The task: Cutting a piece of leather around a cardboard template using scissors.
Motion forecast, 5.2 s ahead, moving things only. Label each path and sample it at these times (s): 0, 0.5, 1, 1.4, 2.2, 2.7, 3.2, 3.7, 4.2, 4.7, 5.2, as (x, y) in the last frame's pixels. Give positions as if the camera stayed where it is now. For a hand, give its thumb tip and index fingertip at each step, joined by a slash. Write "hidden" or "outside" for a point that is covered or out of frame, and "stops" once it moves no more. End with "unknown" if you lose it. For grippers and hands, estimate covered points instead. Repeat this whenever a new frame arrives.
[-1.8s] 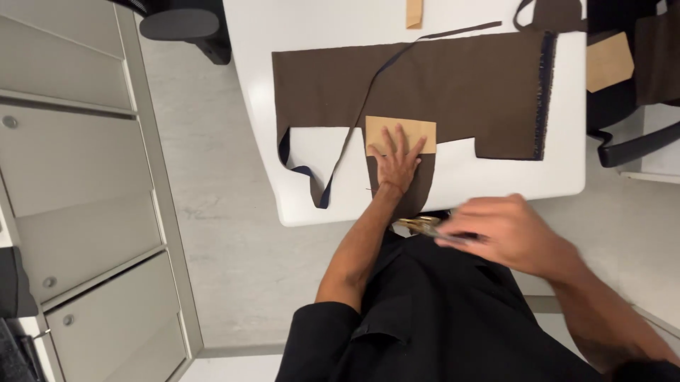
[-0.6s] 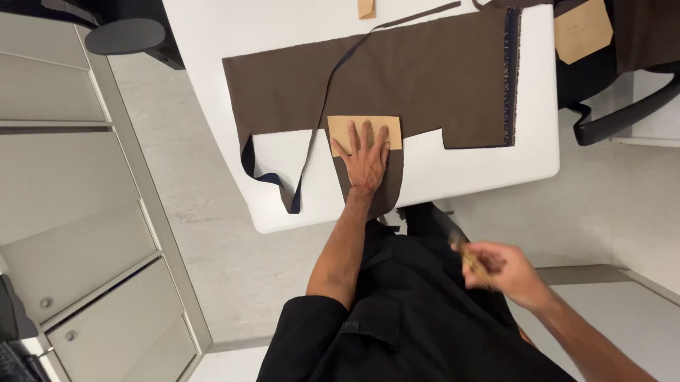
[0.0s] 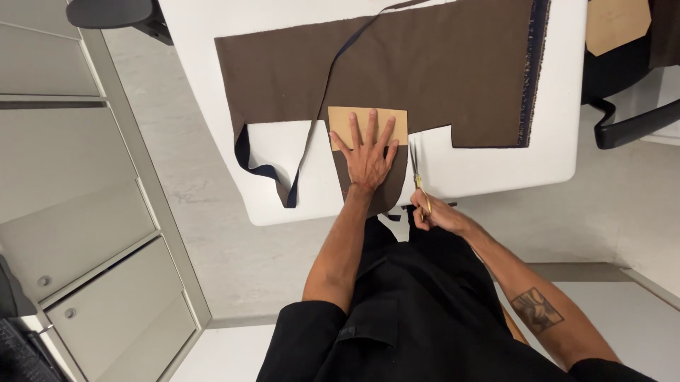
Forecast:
gold-handled scissors: (418, 180) (414, 164) (414, 156) (413, 154) (414, 150) (414, 145) (414, 140) (414, 139) (425, 144) (450, 115) (455, 103)
left hand: (396, 142)/(392, 118) (393, 141)/(392, 118) (396, 141)/(395, 118) (396, 141)/(396, 118) (397, 143)/(396, 119) (397, 142)/(395, 118) (398, 143)/(395, 118) (398, 142)/(395, 118) (398, 140)/(396, 116) (405, 136)/(401, 111) (412, 133)/(406, 111)
right hand: (420, 189)/(418, 209) (408, 178)/(410, 191) (408, 170)/(410, 184) (407, 169)/(407, 180) (407, 164)/(407, 177) (407, 159)/(406, 171) (407, 155)/(409, 168) (407, 152)/(404, 164) (428, 151)/(430, 170) (460, 128)/(470, 135) (466, 112)/(482, 113)

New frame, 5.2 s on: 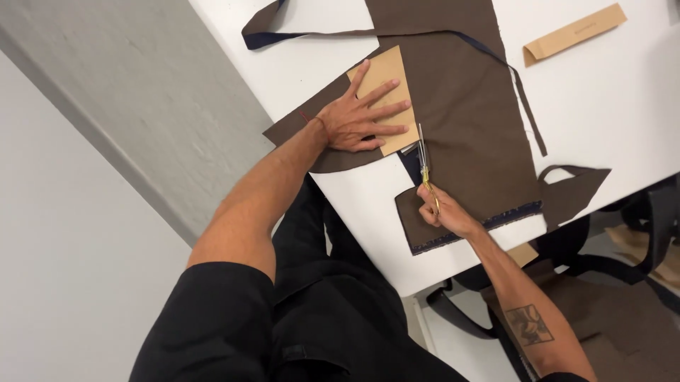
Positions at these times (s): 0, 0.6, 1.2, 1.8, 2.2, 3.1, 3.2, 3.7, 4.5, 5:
gold-handled scissors: (425, 173) (427, 167) (429, 165) (429, 166) (431, 167) (428, 158) (430, 163) (429, 157) (427, 151) (427, 148)
left hand: (384, 146)/(405, 130) (386, 145)/(404, 129) (386, 144)/(406, 127) (388, 139)/(390, 118) (397, 142)/(396, 113) (397, 143)/(397, 107) (398, 142)/(398, 106) (399, 142)/(397, 104) stops
right hand: (422, 187)/(423, 201) (425, 183)/(429, 199) (423, 184)/(429, 197) (423, 182)/(429, 197) (425, 181)/(431, 196) (422, 175)/(430, 191) (421, 177)/(428, 191) (421, 173)/(428, 188) (419, 167)/(430, 181) (419, 163)/(428, 179)

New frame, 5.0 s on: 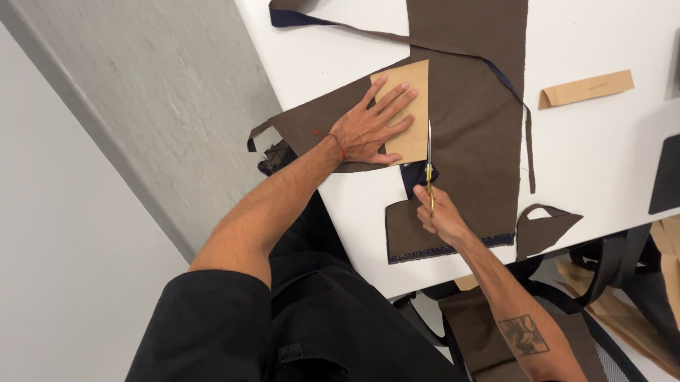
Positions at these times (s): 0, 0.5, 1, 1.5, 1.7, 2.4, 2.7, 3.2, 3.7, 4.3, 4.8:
gold-handled scissors: (429, 170) (430, 167) (445, 222) (432, 189) (431, 184) (426, 167) (425, 163) (425, 161) (426, 155) (424, 150) (424, 149)
left hand: (402, 159)/(407, 116) (402, 159)/(409, 112) (398, 158)/(413, 112) (411, 147)/(411, 113) (412, 151)/(411, 112) (415, 154)/(411, 90) (415, 155)/(408, 87) stops
right hand: (419, 183)/(423, 199) (419, 181)/(425, 197) (424, 236)/(432, 236) (437, 199)/(429, 219) (433, 194)/(431, 215) (417, 184)/(419, 198) (418, 179)/(420, 193) (417, 177)/(418, 188) (419, 171)/(421, 185) (414, 168)/(415, 180) (414, 164)/(415, 177)

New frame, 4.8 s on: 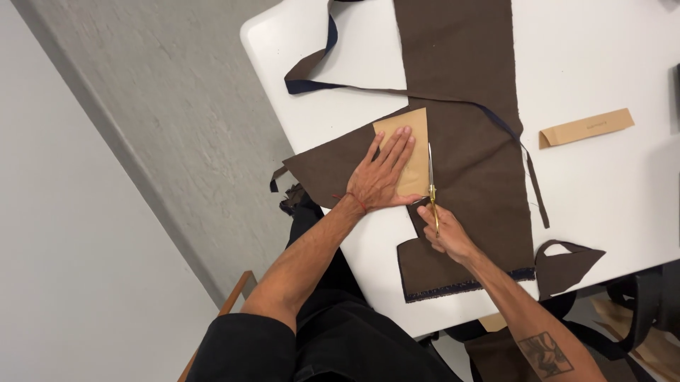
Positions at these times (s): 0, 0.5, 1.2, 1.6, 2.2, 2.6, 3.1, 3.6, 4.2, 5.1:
gold-handled scissors: (432, 191) (431, 185) (432, 183) (431, 178) (432, 172) (430, 169) (430, 164) (431, 164) (431, 156) (430, 147)
right hand: (423, 206)/(425, 218) (422, 201)/(422, 214) (424, 197)/(415, 208) (423, 194)/(417, 205) (423, 190)/(418, 202) (424, 183)/(416, 199) (424, 179)/(421, 197) (425, 177)/(426, 195) (424, 169)/(426, 188) (420, 162)/(418, 178)

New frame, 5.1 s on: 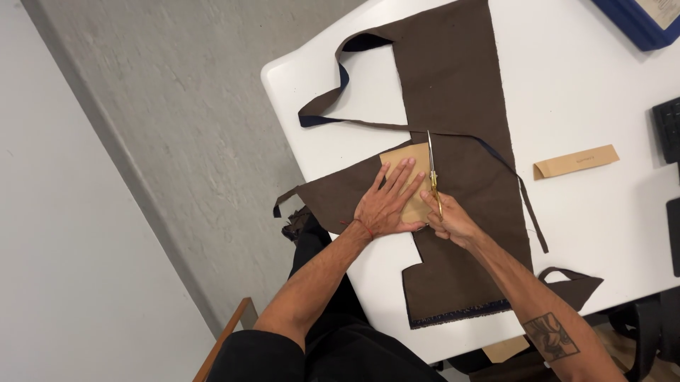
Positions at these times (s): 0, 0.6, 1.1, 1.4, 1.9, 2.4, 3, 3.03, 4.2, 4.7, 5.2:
gold-handled scissors: (433, 177) (432, 171) (433, 166) (432, 161) (440, 187) (434, 307) (430, 357) (429, 358) (424, 318) (395, 308) (402, 280)
left hand: (425, 227)/(422, 172) (425, 227)/(421, 171) (426, 226)/(421, 173) (425, 226)/(421, 172) (425, 226)/(421, 172) (421, 227)/(418, 173) (400, 228)/(407, 197) (396, 228)/(404, 199) (385, 320)/(387, 305) (401, 223)/(400, 207) (396, 224)/(406, 188)
right hand: (425, 191)/(423, 206) (424, 185)/(420, 198) (426, 181)/(421, 194) (429, 172)/(427, 191) (441, 197)/(439, 219) (440, 321)/(422, 338) (423, 374)/(403, 379) (419, 373)/(402, 376) (409, 339)/(398, 330) (383, 322)/(386, 327) (401, 289)/(402, 306)

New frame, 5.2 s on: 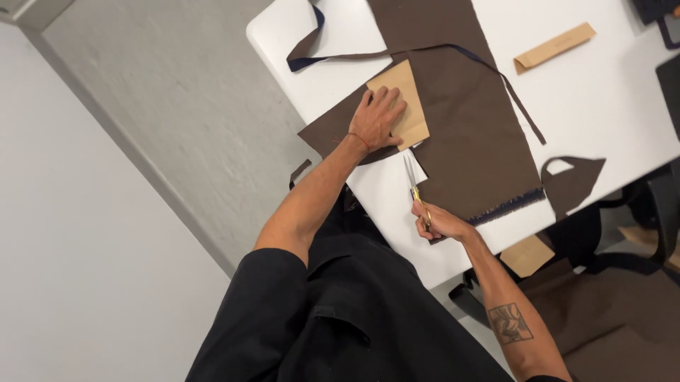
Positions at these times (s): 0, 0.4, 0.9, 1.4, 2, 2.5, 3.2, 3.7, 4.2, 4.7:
gold-handled scissors: (415, 193) (415, 180) (413, 178) (414, 177) (412, 175) (411, 176) (411, 174) (410, 174) (413, 190) (410, 229)
right hand: (415, 200)/(420, 219) (415, 196)/(421, 206) (413, 194)/(420, 203) (414, 191)/(421, 202) (410, 190)/(418, 200) (410, 192)/(419, 200) (410, 188)/(421, 198) (412, 187)/(419, 200) (415, 202)/(420, 214) (409, 240)/(407, 252)

